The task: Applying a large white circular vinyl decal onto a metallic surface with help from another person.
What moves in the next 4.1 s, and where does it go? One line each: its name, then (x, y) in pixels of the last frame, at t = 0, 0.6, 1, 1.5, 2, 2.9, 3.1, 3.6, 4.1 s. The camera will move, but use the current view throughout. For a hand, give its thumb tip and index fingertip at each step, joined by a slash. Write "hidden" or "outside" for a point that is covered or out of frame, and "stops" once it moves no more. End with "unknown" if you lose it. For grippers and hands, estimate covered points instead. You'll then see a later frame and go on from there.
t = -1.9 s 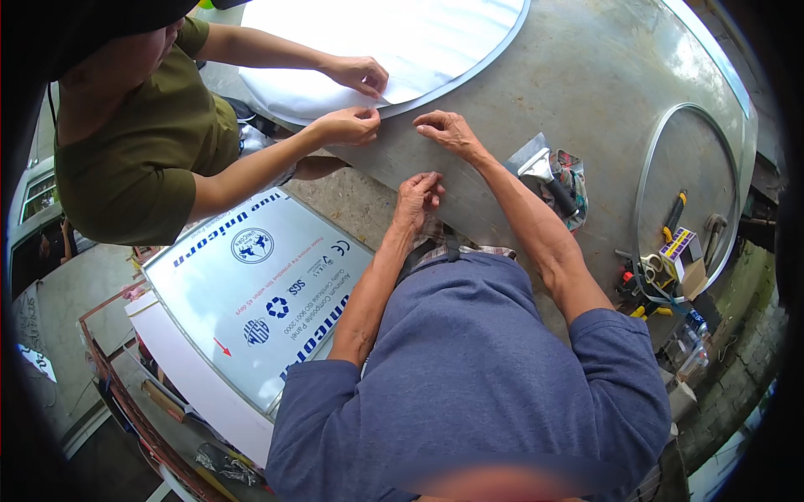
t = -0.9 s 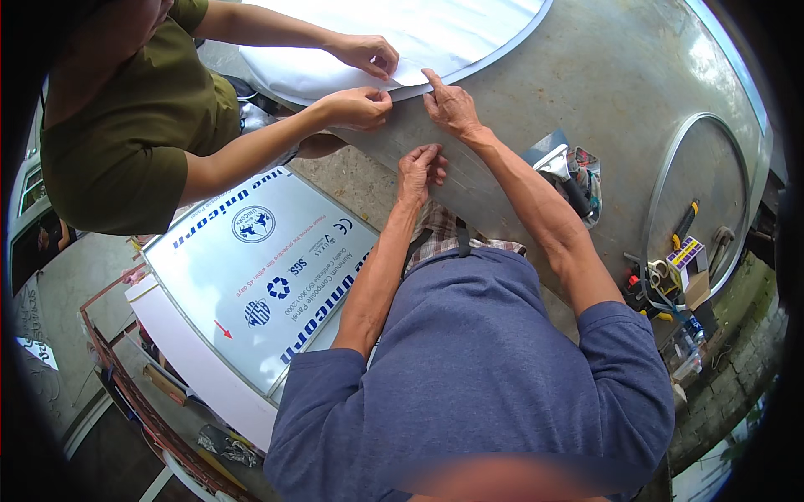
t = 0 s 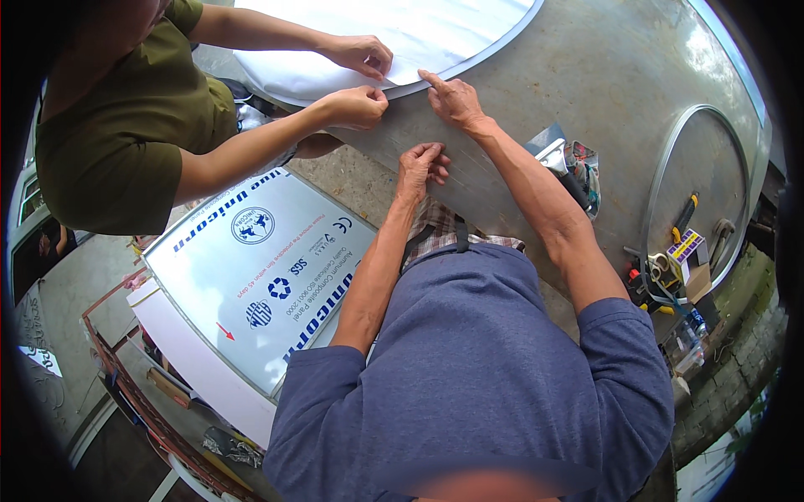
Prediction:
left hand: (438, 146)/(443, 147) (438, 145)/(443, 148) (439, 146)/(443, 147) (434, 133)/(411, 106) (436, 139)/(411, 111) (433, 140)/(413, 111) (425, 136)/(404, 105) (426, 139)/(408, 114) (446, 166)/(443, 165)
right hand: (432, 93)/(420, 72) (433, 94)/(420, 73) (434, 94)/(421, 72) (434, 94)/(420, 73) (435, 95)/(421, 73) (435, 94)/(420, 73) (435, 94)/(419, 73) (434, 94)/(420, 72) (472, 108)/(473, 95)

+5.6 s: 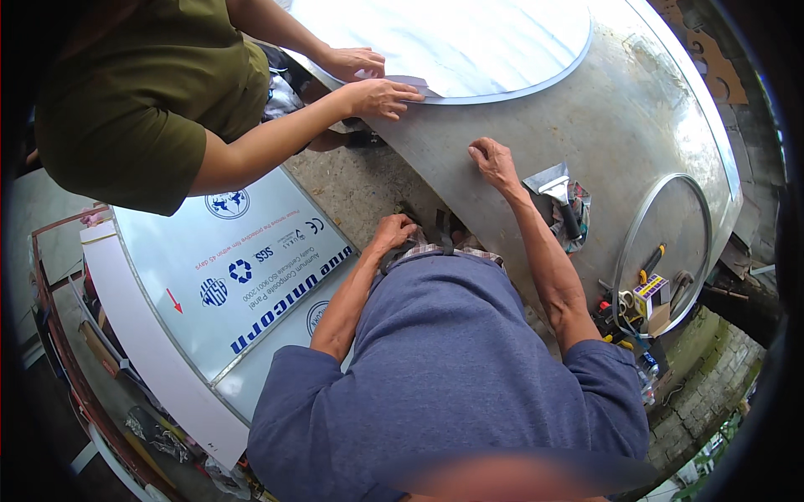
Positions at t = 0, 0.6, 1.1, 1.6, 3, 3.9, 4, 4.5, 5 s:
white circular vinyl decal sheet: (452, 31) (452, 31) (452, 31) (459, 39) (483, 47) (482, 46) (481, 47) stops
left hand: (415, 225)/(411, 226) (389, 236)/(388, 232) (434, 183)/(440, 148) (461, 145)/(452, 108) (459, 138)/(435, 101) stops
right hand: (472, 149)/(473, 148) (479, 137)/(484, 138) (449, 102)/(454, 92) (443, 100)/(445, 95) (427, 85)/(432, 84) (419, 93)/(430, 85) (421, 91)/(431, 86) (426, 96)/(433, 82) (436, 95)/(438, 83)

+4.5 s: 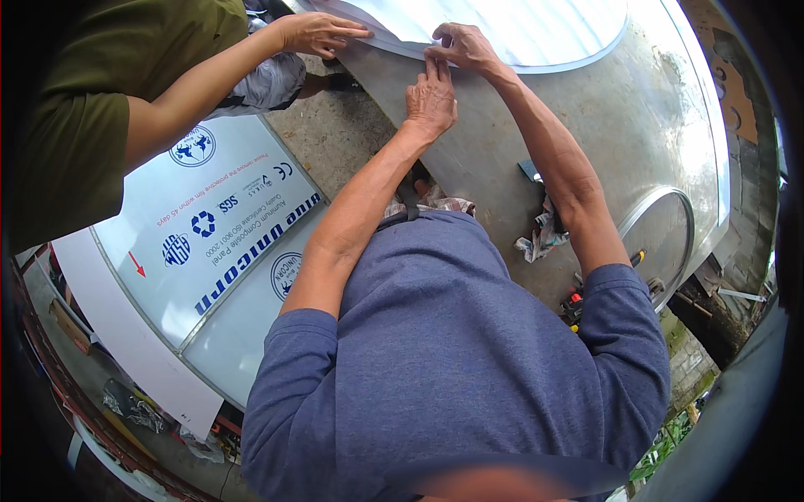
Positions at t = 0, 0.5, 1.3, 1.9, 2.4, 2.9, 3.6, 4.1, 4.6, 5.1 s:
white circular vinyl decal sheet: (502, 18) (503, 17) (510, 24) (511, 24) (519, 23) (515, 19) (514, 13) stops
right hand: (426, 51)/(436, 36) (438, 51)/(442, 38) (448, 51)/(452, 47) (453, 43)/(456, 40) (455, 33)/(459, 31) (457, 57)/(464, 48) (466, 41)/(468, 38) (467, 33)/(472, 33) (469, 29)/(472, 26) (468, 45)/(476, 39)

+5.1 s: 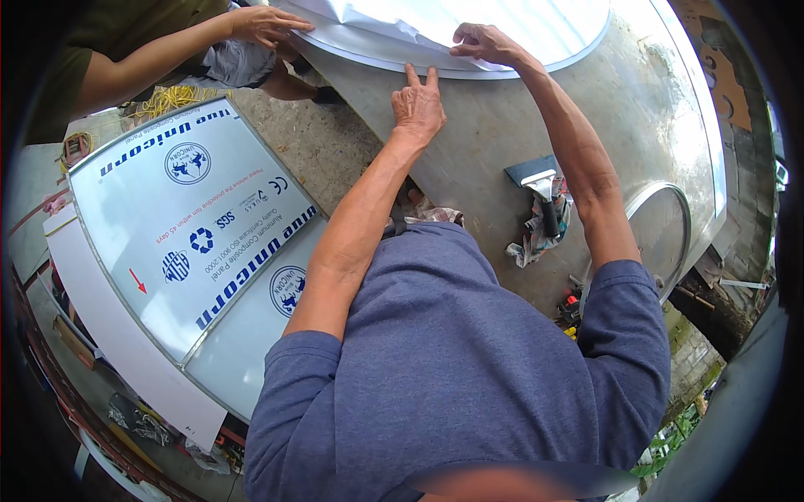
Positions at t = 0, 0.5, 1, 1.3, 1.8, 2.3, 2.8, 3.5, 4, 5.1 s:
white circular vinyl decal sheet: (490, 13) (492, 16) (497, 13) (500, 9) (486, 3) outside outside outside outside outside
right hand: (451, 52)/(460, 45) (469, 51)/(468, 46) (469, 44)/(471, 41) (469, 38)/(470, 37) (473, 35)/(472, 33) (416, 57)/(423, 26) (413, 29)/(422, 24) (419, 22)/(427, 16) (431, 18)/(438, 15) outside

